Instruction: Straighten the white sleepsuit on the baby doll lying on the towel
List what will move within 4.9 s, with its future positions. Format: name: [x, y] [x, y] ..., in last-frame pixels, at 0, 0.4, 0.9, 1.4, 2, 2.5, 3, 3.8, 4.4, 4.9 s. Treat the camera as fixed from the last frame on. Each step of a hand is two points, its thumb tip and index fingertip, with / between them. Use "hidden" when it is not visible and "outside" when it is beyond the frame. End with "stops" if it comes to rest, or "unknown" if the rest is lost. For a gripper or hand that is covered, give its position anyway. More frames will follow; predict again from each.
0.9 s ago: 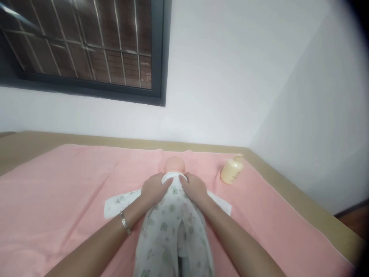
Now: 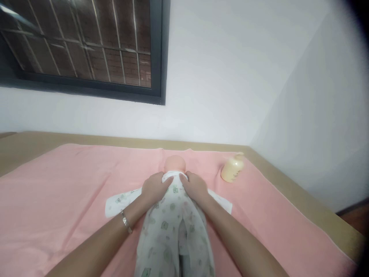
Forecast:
left hand: [172, 176]/[166, 183] [172, 176]/[166, 184] [172, 176]/[166, 183] [172, 176]/[165, 184] [172, 176]/[166, 184] [172, 176]/[166, 184] [170, 174]/[165, 183] [180, 193]/[183, 191] [201, 230]/[198, 230] [202, 230]/[198, 230]
right hand: [182, 174]/[185, 181] [182, 174]/[185, 181] [182, 174]/[186, 182] [182, 174]/[186, 182] [182, 174]/[186, 182] [182, 174]/[186, 182] [182, 175]/[185, 181] [190, 186]/[190, 175] [172, 187]/[166, 175] [170, 192]/[164, 177]

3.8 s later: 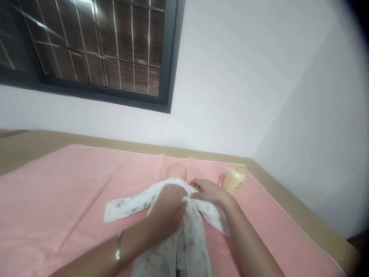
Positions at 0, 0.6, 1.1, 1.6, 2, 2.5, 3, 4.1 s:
left hand: [181, 201]/[184, 200] [201, 243]/[198, 243] [202, 243]/[198, 242] [201, 244]/[199, 243] [202, 245]/[198, 243] [202, 244]/[200, 242] [201, 244]/[202, 240] [203, 247]/[198, 245]
right hand: [191, 195]/[191, 184] [174, 195]/[168, 181] [171, 200]/[167, 184] [170, 201]/[166, 183] [170, 200]/[165, 186] [170, 200]/[165, 187] [172, 198]/[167, 183] [174, 197]/[165, 190]

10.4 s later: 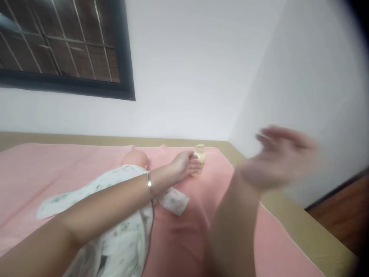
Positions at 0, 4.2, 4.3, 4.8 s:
baby doll in white patterned sleepsuit: [118, 223] [118, 223] [118, 223] [108, 215]

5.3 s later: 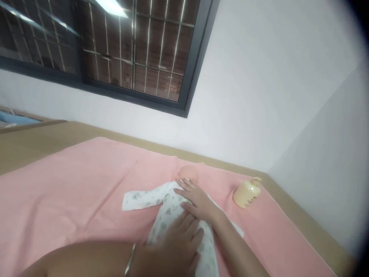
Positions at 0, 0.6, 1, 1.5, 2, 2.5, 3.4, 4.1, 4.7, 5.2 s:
baby doll in white patterned sleepsuit: [180, 222] [181, 217] [180, 218] [180, 218] [180, 218] [180, 218] [180, 217] [180, 218] [180, 218] [186, 218]
left hand: [202, 253]/[204, 233] [195, 250]/[205, 230] [198, 250]/[206, 231] [201, 254]/[206, 234] [200, 252]/[207, 233] [198, 253]/[206, 232] [200, 253]/[208, 231] [197, 252]/[207, 231] [197, 251]/[207, 233] [187, 212]/[189, 198]
right hand: [179, 204]/[173, 190] [188, 197]/[180, 186] [185, 203]/[176, 191] [184, 210]/[175, 193] [184, 208]/[176, 190] [184, 210]/[177, 192] [186, 220]/[179, 197] [185, 208]/[179, 191] [180, 208]/[173, 195] [191, 197]/[189, 198]

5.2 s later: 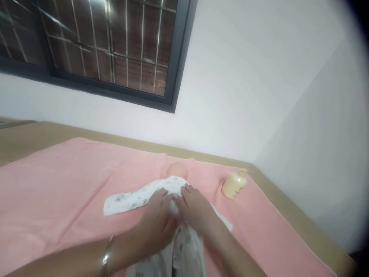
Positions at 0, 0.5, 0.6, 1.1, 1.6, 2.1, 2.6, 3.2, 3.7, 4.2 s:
baby doll in white patterned sleepsuit: [173, 219] [171, 216] [170, 218] [171, 218] [171, 221] [171, 226] [171, 228] [172, 231] stops
left hand: [174, 213]/[177, 197] [173, 183]/[168, 185] [173, 181]/[168, 186] [172, 178]/[166, 186] [169, 179]/[166, 184] [171, 184]/[167, 186] [174, 190]/[169, 186] stops

